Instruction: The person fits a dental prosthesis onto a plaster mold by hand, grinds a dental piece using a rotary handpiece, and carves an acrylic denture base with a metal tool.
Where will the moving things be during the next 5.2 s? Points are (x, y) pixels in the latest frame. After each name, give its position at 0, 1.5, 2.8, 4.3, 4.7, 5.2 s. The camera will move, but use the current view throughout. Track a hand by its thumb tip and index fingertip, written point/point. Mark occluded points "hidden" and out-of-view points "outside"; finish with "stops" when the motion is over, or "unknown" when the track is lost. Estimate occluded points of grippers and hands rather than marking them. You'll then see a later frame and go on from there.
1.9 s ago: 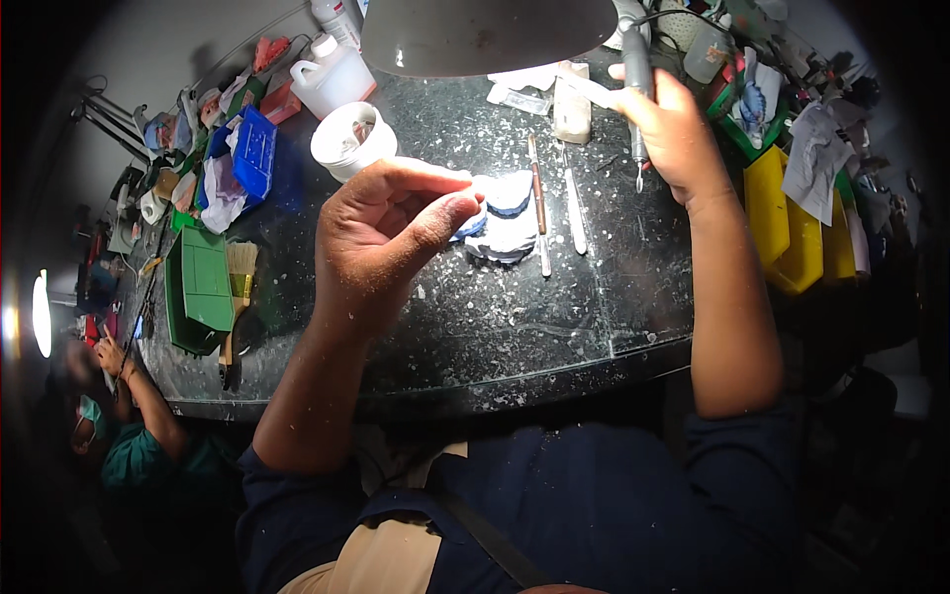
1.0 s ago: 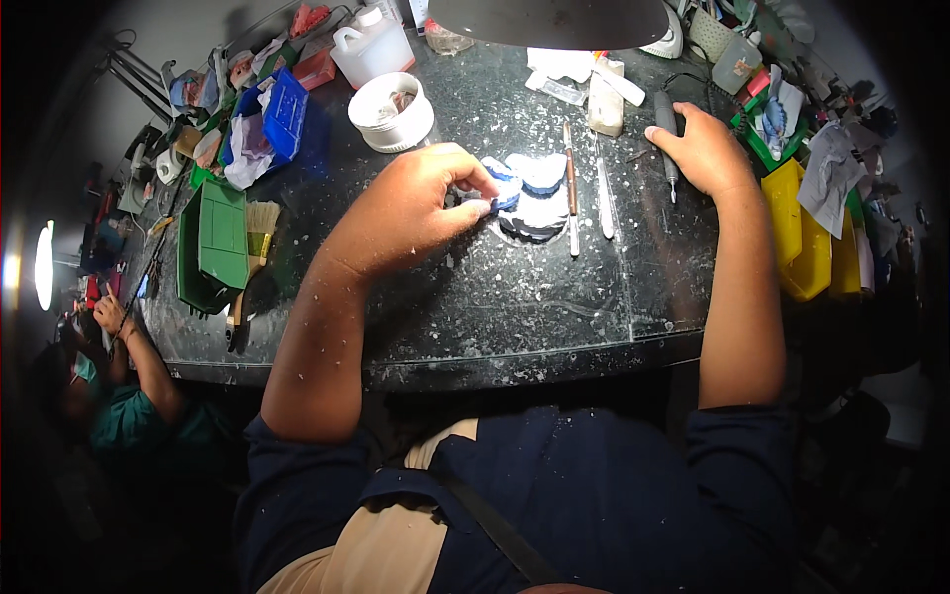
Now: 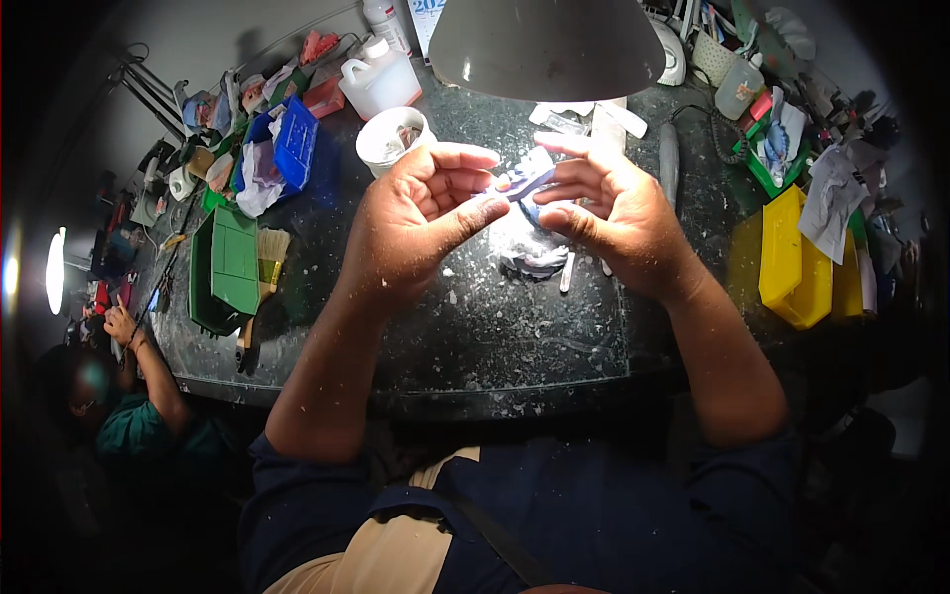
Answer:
blue plaster dental mold with prosthesis: (524, 175) (566, 142) (539, 182) (540, 187) (541, 179) (536, 172)
blue plaster dental mold: (534, 212) (532, 188) (514, 182) (514, 188) (512, 181) (513, 173)
left hand: (500, 206)/(489, 165) (516, 203)/(530, 161) (507, 183)/(501, 155) (510, 182)/(500, 157) (508, 186)/(504, 147) (500, 188)/(502, 148)
right hand: (545, 210)/(549, 146) (600, 141)/(576, 113) (546, 189)/(548, 155) (544, 202)/(544, 165) (544, 213)/(555, 148) (538, 219)/(553, 139)

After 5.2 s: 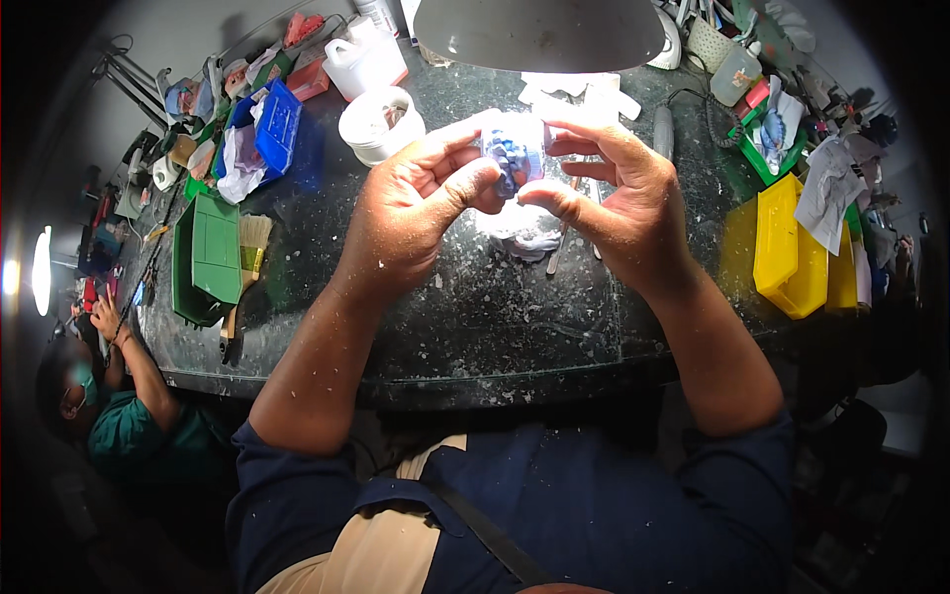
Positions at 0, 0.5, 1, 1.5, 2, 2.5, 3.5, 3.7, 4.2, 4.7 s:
blue plaster dental mold with prosthesis: (525, 151) (528, 148) (522, 169) (525, 177) (520, 183) (518, 183) (566, 175) (565, 167) (506, 159) (502, 175)
blue plaster dental mold: (502, 151) (503, 142) (505, 150) (518, 155) (515, 158) (513, 158) (558, 154) (548, 150) (497, 138) (503, 152)
left hand: (488, 168)/(490, 127) (490, 178)/(487, 122) (514, 210)/(489, 133) (491, 211)/(498, 136) (491, 214)/(490, 134) (496, 214)/(489, 133) (528, 219)/(505, 151) (527, 217)/(506, 148) (504, 191)/(489, 138) (488, 201)/(499, 160)
right hand: (527, 200)/(544, 117) (529, 191)/(560, 115) (528, 199)/(554, 136) (536, 211)/(537, 129) (539, 206)/(538, 142) (550, 201)/(546, 135) (594, 185)/(590, 130) (594, 176)/(593, 123) (556, 170)/(550, 128) (558, 149)/(551, 118)

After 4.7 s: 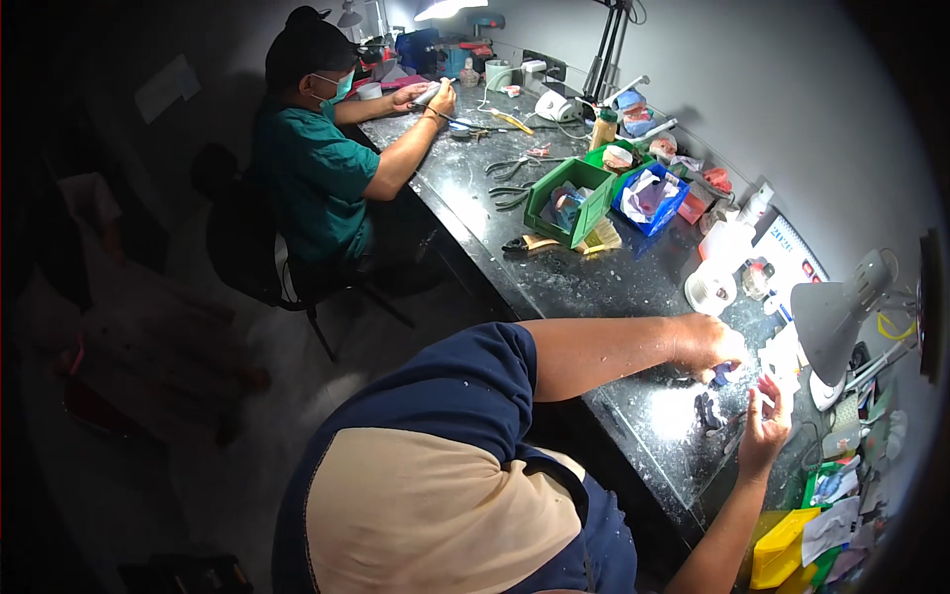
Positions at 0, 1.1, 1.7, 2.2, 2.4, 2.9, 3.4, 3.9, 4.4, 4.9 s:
left hand: (704, 376)/(730, 365) (456, 152)/(470, 122) (479, 166)/(471, 144) (489, 200)/(485, 169) (492, 204)/(484, 171) (475, 167)/(470, 141) (556, 152)/(653, 173) (648, 148)/(717, 162) (669, 198)/(729, 230) (672, 193)/(729, 225)
right hand: (756, 388)/(765, 373) (754, 384)/(759, 372) (727, 409)/(737, 390) (712, 420)/(723, 408) (715, 417)/(723, 408) (725, 405)/(730, 395) (695, 323)/(698, 291) (783, 282)/(784, 235) (730, 273)/(735, 240) (707, 285)/(703, 267)

